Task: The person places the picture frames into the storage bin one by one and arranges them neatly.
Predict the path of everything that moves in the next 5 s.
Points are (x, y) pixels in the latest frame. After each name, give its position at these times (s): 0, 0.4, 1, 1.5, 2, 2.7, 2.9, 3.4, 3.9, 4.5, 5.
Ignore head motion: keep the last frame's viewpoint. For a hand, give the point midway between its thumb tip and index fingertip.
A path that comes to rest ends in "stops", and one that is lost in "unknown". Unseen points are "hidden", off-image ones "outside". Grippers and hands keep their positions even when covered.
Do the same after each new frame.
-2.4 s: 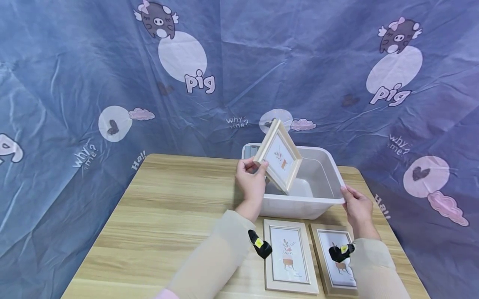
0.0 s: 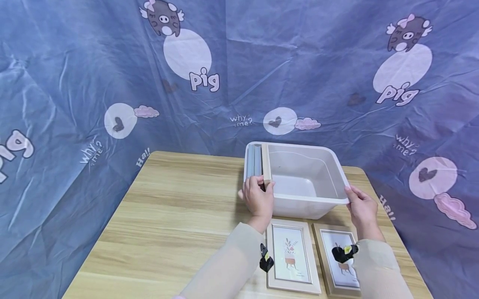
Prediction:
left hand: (274, 181) (274, 182) (272, 182) (272, 180) (265, 169) (251, 176) (250, 177) (253, 179) stops
right hand: (355, 187) (355, 186) (354, 185) (355, 186) (354, 186) (354, 186) (354, 186) (355, 186) (356, 187) (367, 188) (369, 209)

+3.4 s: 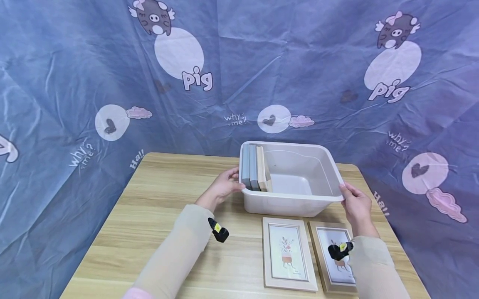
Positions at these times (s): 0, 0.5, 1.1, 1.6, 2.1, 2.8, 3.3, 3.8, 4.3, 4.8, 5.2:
tan wooden picture frame: (338, 257) (338, 257) (338, 257) (338, 257) (338, 257) (338, 257) (338, 257) (340, 257) (347, 253) (350, 250) (356, 246)
right hand: (348, 183) (349, 184) (360, 185) (362, 205) (348, 221) (331, 226) (331, 229) (330, 229) (340, 223) (342, 222) (349, 225)

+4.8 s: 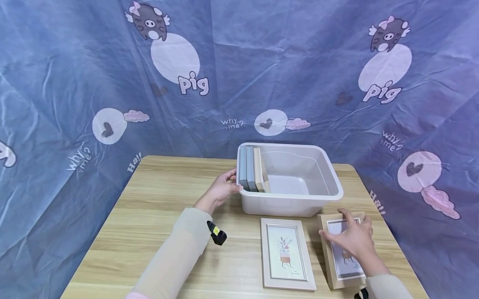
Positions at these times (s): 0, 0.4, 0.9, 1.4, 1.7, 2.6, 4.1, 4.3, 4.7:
tan wooden picture frame: (346, 250) (351, 245) (359, 220) (363, 189) (355, 169) (307, 159) (272, 170) (270, 171) (267, 171)
right hand: (338, 222) (344, 225) (359, 210) (370, 186) (361, 171) (309, 161) (275, 180) stops

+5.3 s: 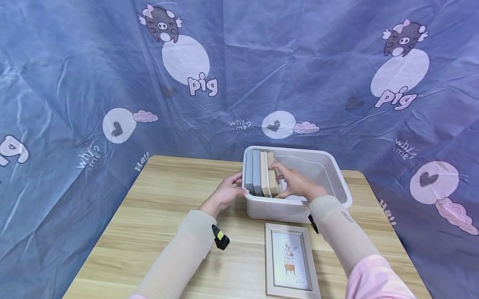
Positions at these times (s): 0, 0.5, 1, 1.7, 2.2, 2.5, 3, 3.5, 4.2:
right hand: (277, 184) (275, 182) (279, 174) (282, 196) (276, 222) (277, 228) stops

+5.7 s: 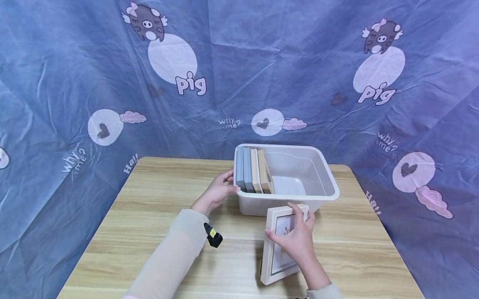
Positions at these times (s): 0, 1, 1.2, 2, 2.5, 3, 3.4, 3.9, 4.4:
off-white picture frame: (284, 244) (301, 213) (308, 200) (311, 151) (294, 159) (284, 167) (279, 170) (273, 171) (269, 171)
right hand: (284, 220) (306, 202) (313, 192) (310, 148) (293, 160) (285, 173) (280, 177) (277, 181) (275, 181)

